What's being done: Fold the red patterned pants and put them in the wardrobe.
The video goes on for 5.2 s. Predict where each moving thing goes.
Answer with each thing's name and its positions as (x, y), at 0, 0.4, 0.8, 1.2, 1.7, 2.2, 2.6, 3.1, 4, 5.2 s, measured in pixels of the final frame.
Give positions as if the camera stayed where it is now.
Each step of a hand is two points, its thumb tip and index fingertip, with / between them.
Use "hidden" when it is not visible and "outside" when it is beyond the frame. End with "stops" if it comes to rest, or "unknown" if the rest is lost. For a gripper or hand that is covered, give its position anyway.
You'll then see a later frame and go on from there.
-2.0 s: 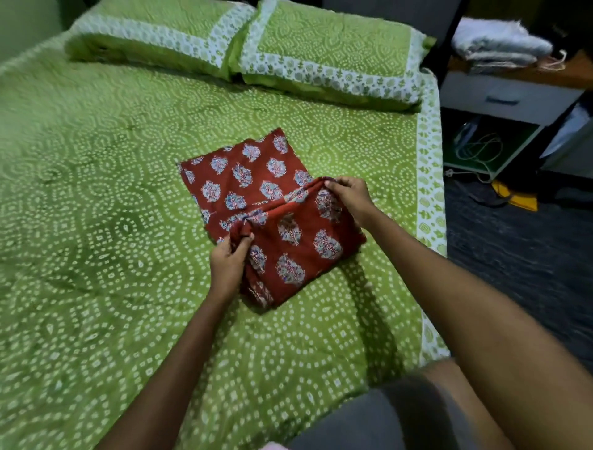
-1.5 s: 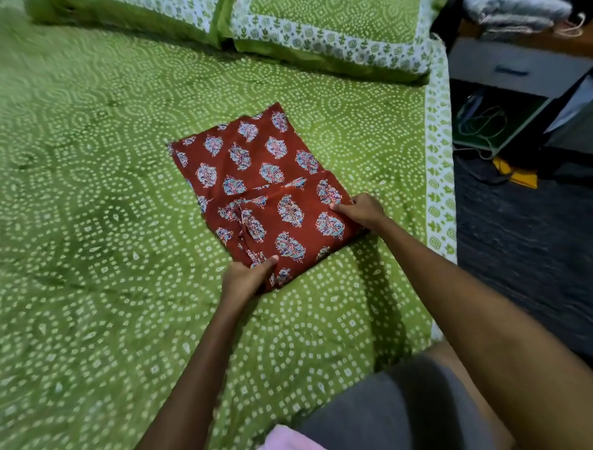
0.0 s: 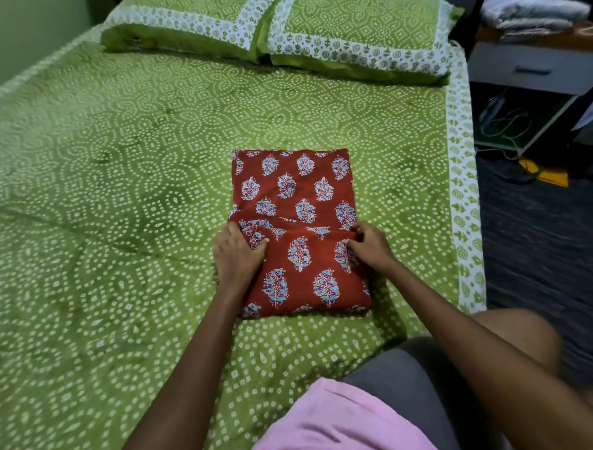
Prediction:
red patterned pants: (298, 232) (296, 227) (296, 222) (293, 224) (297, 226) (295, 213) (292, 182) (294, 180) (299, 201) (300, 209)
left hand: (263, 238)/(233, 230) (248, 217)/(243, 217) (253, 222)/(252, 199) (288, 245)/(277, 218) (235, 251)/(256, 226) (252, 215)/(261, 217) (244, 188)/(244, 202) (261, 183)/(253, 192) (279, 235)/(260, 235) (240, 222)/(239, 230)
right hand: (347, 239)/(353, 227) (350, 221)/(353, 220) (355, 214)/(356, 205) (312, 231)/(320, 211) (359, 253)/(342, 232) (338, 224)/(331, 219) (336, 181)/(338, 195) (335, 191)/(338, 192) (343, 214)/(346, 215) (357, 222)/(354, 229)

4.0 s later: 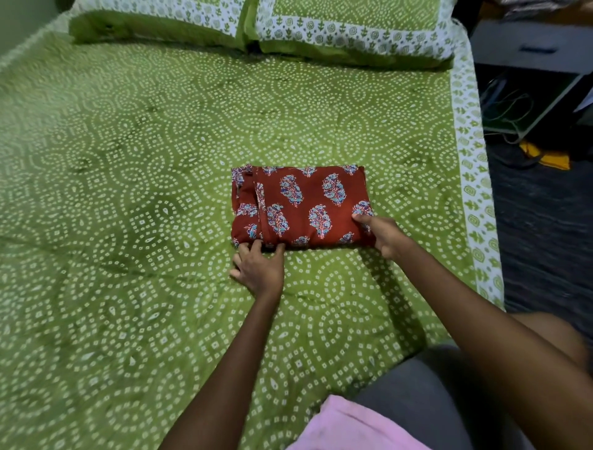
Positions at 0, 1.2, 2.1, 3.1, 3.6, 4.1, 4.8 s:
red patterned pants: (301, 206) (303, 215) (295, 215) (305, 216) (374, 254) (382, 252) outside
left hand: (282, 245)/(261, 244) (238, 234)/(237, 242) (262, 182)/(255, 164) (285, 210)/(269, 211) (342, 256)/(329, 249) (352, 243)/(335, 244) outside
right hand: (349, 218)/(352, 218) (365, 227)/(361, 234) (310, 185)/(329, 167) (343, 206)/(345, 208) (421, 233)/(422, 231) (426, 233)/(424, 232) outside

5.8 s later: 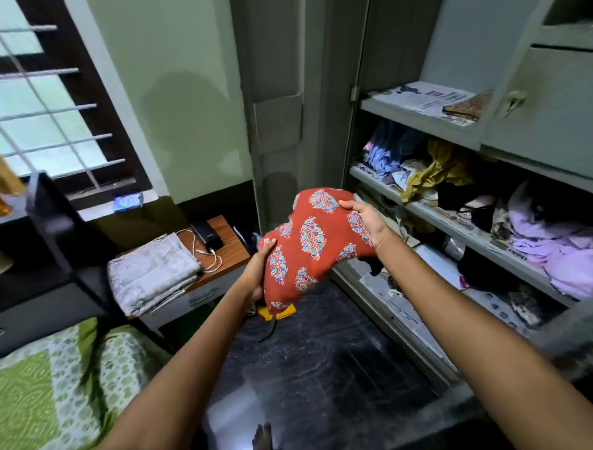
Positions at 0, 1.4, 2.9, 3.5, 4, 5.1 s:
red patterned pants: (313, 241) (424, 83) (471, 73) (468, 70) (472, 70) (481, 64)
left hand: (277, 243)/(287, 250) (408, 96)/(400, 99) (449, 78)/(464, 87) (461, 75)/(463, 87) (475, 76)/(476, 83) (468, 70)/(483, 88)
right hand: (339, 206)/(324, 215) (457, 66)/(460, 67) (462, 83)/(469, 89) (483, 88)/(485, 101) (511, 71)/(499, 76) (516, 64)/(518, 59)

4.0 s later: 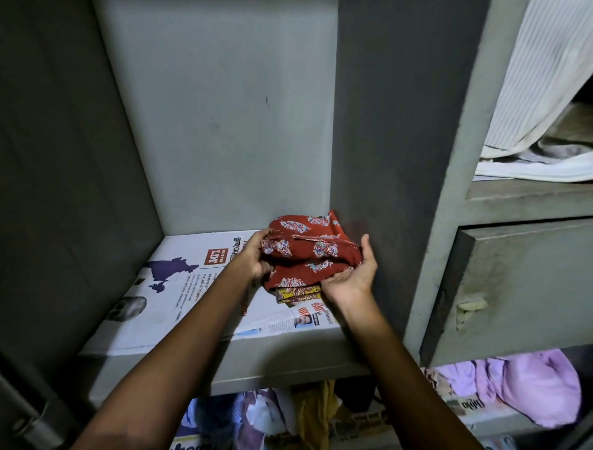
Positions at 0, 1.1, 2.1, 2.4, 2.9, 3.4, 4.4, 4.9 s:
red patterned pants: (309, 249) (301, 229) (306, 248) (309, 252) (307, 247) (305, 259) (356, 359) hidden
left hand: (281, 234)/(290, 241) (256, 222)/(293, 239) (285, 237)/(267, 229) (301, 232)/(314, 218) (298, 256)/(283, 241) (284, 285)/(277, 267) outside unknown
right hand: (355, 230)/(330, 233) (338, 214)/(329, 203) (320, 271)/(326, 264) (331, 250)/(348, 226) (310, 256)/(330, 242) (314, 293)/(328, 272) outside unknown

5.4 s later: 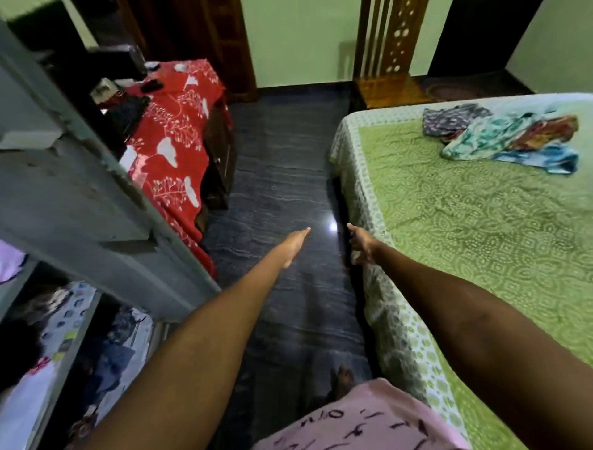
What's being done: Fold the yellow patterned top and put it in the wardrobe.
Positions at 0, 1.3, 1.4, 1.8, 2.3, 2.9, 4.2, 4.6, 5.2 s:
yellow and red patterned top: (547, 133) (547, 133) (547, 133) (547, 133) (547, 133) (541, 136) (488, 93) (481, 108) (470, 140)
left hand: (309, 230)/(306, 237) (409, 83)/(404, 89) (415, 79)/(410, 85) (444, 76)/(440, 82) (439, 105)/(439, 110) (432, 129)/(432, 133) (494, 5)/(490, 15) (476, 43)/(476, 48) (500, 43)/(495, 49)
right hand: (345, 225)/(341, 238) (438, 85)/(439, 95) (444, 80)/(443, 90) (462, 75)/(462, 86) (451, 106)/(450, 115) (449, 129)/(451, 131) (517, 40)/(498, 42) (487, 30)/(484, 32) (506, 41)/(503, 59)

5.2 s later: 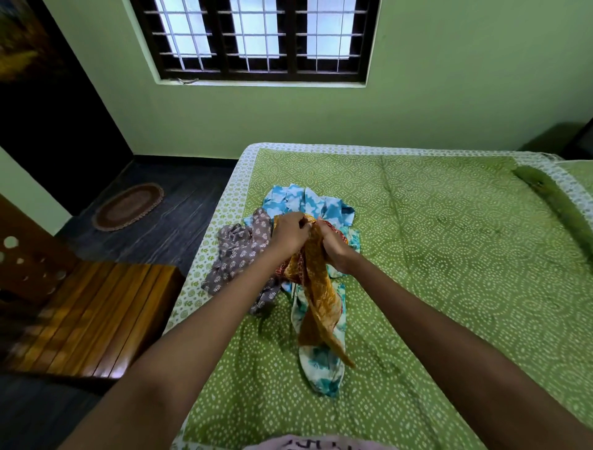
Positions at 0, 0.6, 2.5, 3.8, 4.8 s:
yellow and red patterned top: (313, 278) (266, 247) (281, 259) (303, 238) (312, 217)
left hand: (308, 220)/(303, 227) (269, 196)/(279, 204) (241, 171)/(247, 182) (211, 171)/(209, 175) (215, 152)/(214, 147)
right hand: (316, 215)/(311, 223) (347, 254)/(349, 249) (306, 235)/(297, 247) (403, 187)/(401, 189) (438, 169)/(424, 153)

